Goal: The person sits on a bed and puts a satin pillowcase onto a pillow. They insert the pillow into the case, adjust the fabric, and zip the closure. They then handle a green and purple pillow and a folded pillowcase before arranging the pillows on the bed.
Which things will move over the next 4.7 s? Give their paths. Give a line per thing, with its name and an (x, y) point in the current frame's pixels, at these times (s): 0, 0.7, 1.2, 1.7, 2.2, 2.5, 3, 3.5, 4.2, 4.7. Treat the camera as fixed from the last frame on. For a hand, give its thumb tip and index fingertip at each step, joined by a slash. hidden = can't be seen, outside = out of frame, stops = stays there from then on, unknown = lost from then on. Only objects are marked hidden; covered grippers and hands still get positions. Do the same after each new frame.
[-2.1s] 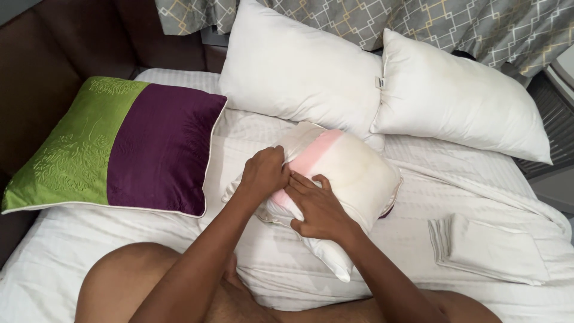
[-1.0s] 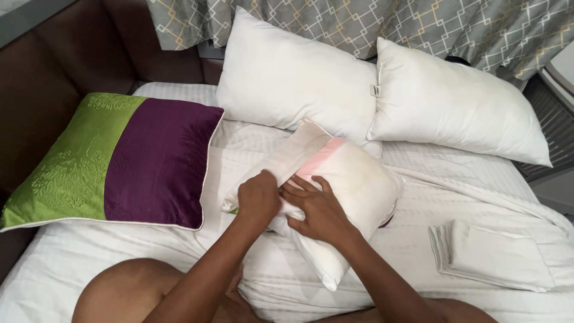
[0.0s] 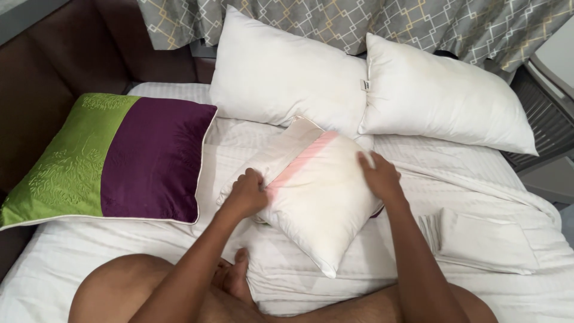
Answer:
white pillow insert with pink stripe: (323, 196) (306, 193) (302, 171) (311, 191) (324, 188) (328, 183) (337, 172) (338, 177) (333, 172) (331, 173)
green and purple satin pillowcase with cream back: (278, 160) (262, 142) (295, 227) (295, 241) (284, 234) (287, 226) (300, 216) (297, 220) (293, 219) (285, 216)
left hand: (263, 193)/(254, 179) (246, 176)/(234, 174) (261, 159)/(260, 154) (264, 168)/(254, 159) (269, 178)/(256, 169) (271, 171)/(261, 160) (287, 187)/(288, 181) (288, 188)/(288, 179) (277, 185)/(278, 188) (278, 183)/(279, 179)
right hand: (359, 154)/(371, 154) (353, 164)/(363, 187) (368, 156)/(362, 176) (330, 174)/(338, 156) (284, 211)/(272, 174) (293, 194)/(283, 164) (308, 181)/(306, 152) (313, 183)/(292, 175) (302, 187)/(290, 186) (308, 202)/(287, 182)

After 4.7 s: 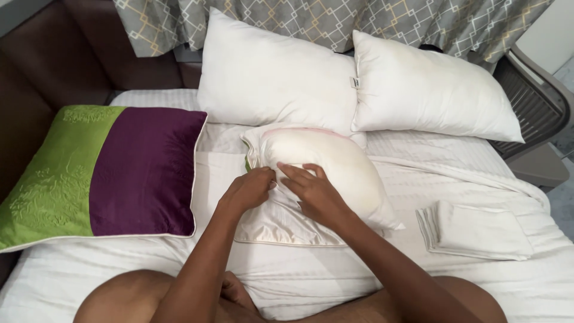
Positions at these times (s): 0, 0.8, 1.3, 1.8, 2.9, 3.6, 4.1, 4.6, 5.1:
white pillow insert with pink stripe: (325, 170) (321, 158) (322, 167) (316, 177) (315, 166) (302, 156) (305, 160) (299, 164) (303, 168)
green and purple satin pillowcase with cream back: (283, 215) (291, 218) (285, 215) (300, 230) (267, 205) (296, 213) (292, 221) (303, 218) (306, 220)
left hand: (273, 183)/(273, 180) (277, 177)/(269, 183) (271, 181)/(272, 179) (295, 209)/(281, 201) (339, 210)/(340, 159) (316, 168)/(310, 146) (344, 190)/(358, 169) (313, 180)/(318, 176) (322, 205)/(322, 202)
right hand: (304, 200)/(282, 182) (286, 186)/(285, 180) (304, 209)/(284, 185) (329, 197)/(367, 180) (347, 171)/(340, 181) (310, 201)/(309, 185) (312, 202)/(312, 185) (323, 200)/(328, 200) (335, 201)/(335, 202)

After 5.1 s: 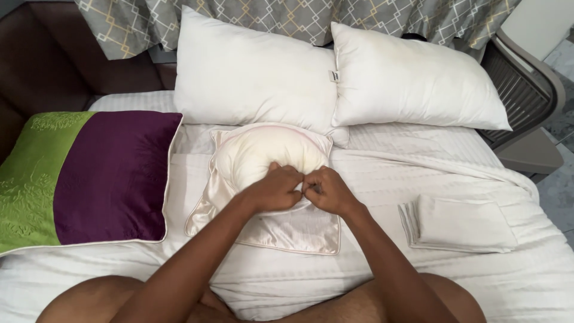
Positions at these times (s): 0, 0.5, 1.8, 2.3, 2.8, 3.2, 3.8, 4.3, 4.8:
white pillow insert with pink stripe: (271, 161) (274, 162) (273, 162) (282, 151) (266, 165) (277, 146) stops
green and purple satin pillowcase with cream back: (269, 215) (251, 206) (267, 211) (260, 198) (268, 203) (274, 195) (284, 190) stops
left hand: (295, 198)/(296, 194) (296, 205)/(296, 196) (299, 207)/(281, 209) (312, 188)/(307, 183) (287, 188)/(274, 207) (263, 161)/(253, 169) (278, 170)/(271, 161) (265, 162)/(250, 169) (263, 171)/(257, 169)
right hand: (309, 193)/(309, 194) (306, 191)/(309, 192) (300, 194)/(305, 195) (315, 182)/(323, 191) (293, 184)/(294, 183) (304, 174)/(317, 187) (316, 170)/(316, 158) (319, 160)/(326, 160) (323, 168)/(325, 166)

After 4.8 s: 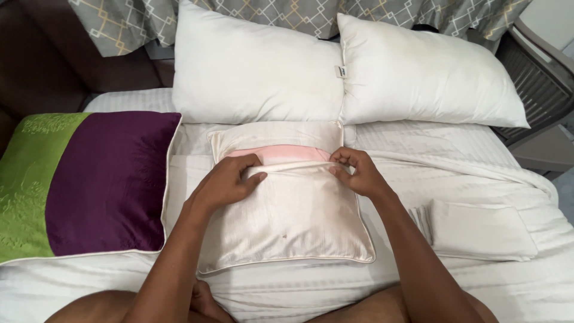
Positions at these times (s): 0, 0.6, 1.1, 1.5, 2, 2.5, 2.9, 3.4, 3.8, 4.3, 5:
white pillow insert with pink stripe: (283, 155) (283, 155) (283, 155) (283, 155) (283, 155) (283, 155) (292, 157) (278, 157) (267, 157) (256, 157) (262, 156)
left hand: (265, 176)/(258, 173) (266, 158)/(258, 157) (242, 151)/(241, 145) (287, 157)/(278, 118) (260, 149)/(263, 133) (251, 149)/(255, 143) (257, 155)/(268, 146) (261, 168)/(266, 160) (267, 170)/(269, 168) (239, 161)/(246, 153) (223, 173)/(218, 161)
right hand: (329, 171)/(331, 168) (325, 163)/(326, 157) (331, 150)/(334, 148) (394, 147)/(420, 143) (387, 153)/(394, 132) (291, 183)/(288, 162) (265, 190)/(282, 157) (277, 179)/(295, 156) (289, 173)/(317, 160) (304, 164)/(325, 155) (337, 161)/(336, 155)

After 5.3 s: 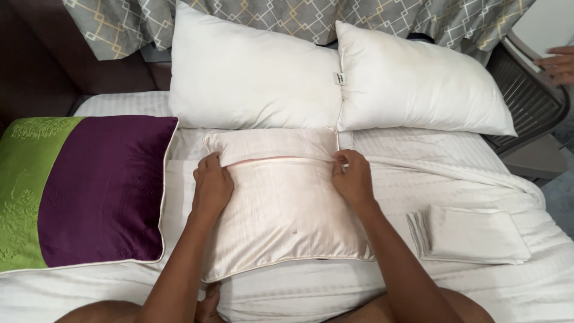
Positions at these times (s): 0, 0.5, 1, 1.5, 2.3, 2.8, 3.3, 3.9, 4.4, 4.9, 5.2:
white pillow insert with pink stripe: (263, 157) (267, 156) (274, 151) hidden hidden hidden hidden hidden (265, 161) stops
left hand: (222, 170)/(215, 154) (222, 162)/(221, 141) (231, 161)/(236, 147) (231, 174)/(234, 172) (231, 173)/(229, 172) (220, 176)/(222, 160) (225, 165)/(231, 174) (232, 170)/(225, 188) (227, 166)/(227, 187) (229, 166)/(226, 180) (242, 159)/(223, 135)
right hand: (339, 162)/(338, 154) (350, 157)/(350, 156) (338, 165)/(334, 149) (342, 169)/(341, 167) (353, 170)/(354, 166) (351, 175)/(349, 171) (343, 163)/(345, 181) (334, 168)/(331, 183) (336, 165)/(331, 177) (331, 172)/(331, 178) (338, 166)/(328, 172)

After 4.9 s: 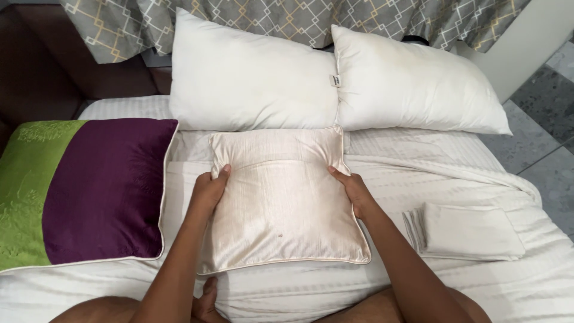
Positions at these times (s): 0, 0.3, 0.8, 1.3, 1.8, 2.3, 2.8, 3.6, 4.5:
green and purple satin pillowcase with cream back: (283, 199) (283, 197) (284, 179) (262, 218) (267, 215) (274, 190) (257, 148) (54, 3) (83, 66)
green and purple satin cushion: (70, 192) (70, 192) (70, 192) (70, 192) (70, 192) (70, 192) (70, 192) (70, 192) (66, 207)
left hand: (228, 165)/(226, 179) (240, 157)/(221, 134) (227, 157)/(236, 162) (184, 180)/(189, 185) (225, 171)/(212, 190) (219, 163)/(202, 178) (199, 153)/(184, 127) outside (5, 135)/outside
right hand: (328, 169)/(328, 176) (334, 163)/(325, 169) (338, 172)/(327, 141) (263, 222)/(254, 195) (319, 178)/(317, 192) (322, 172)/(320, 181) (317, 156)/(318, 143) (119, 15)/(132, 3) (146, 144)/(174, 137)

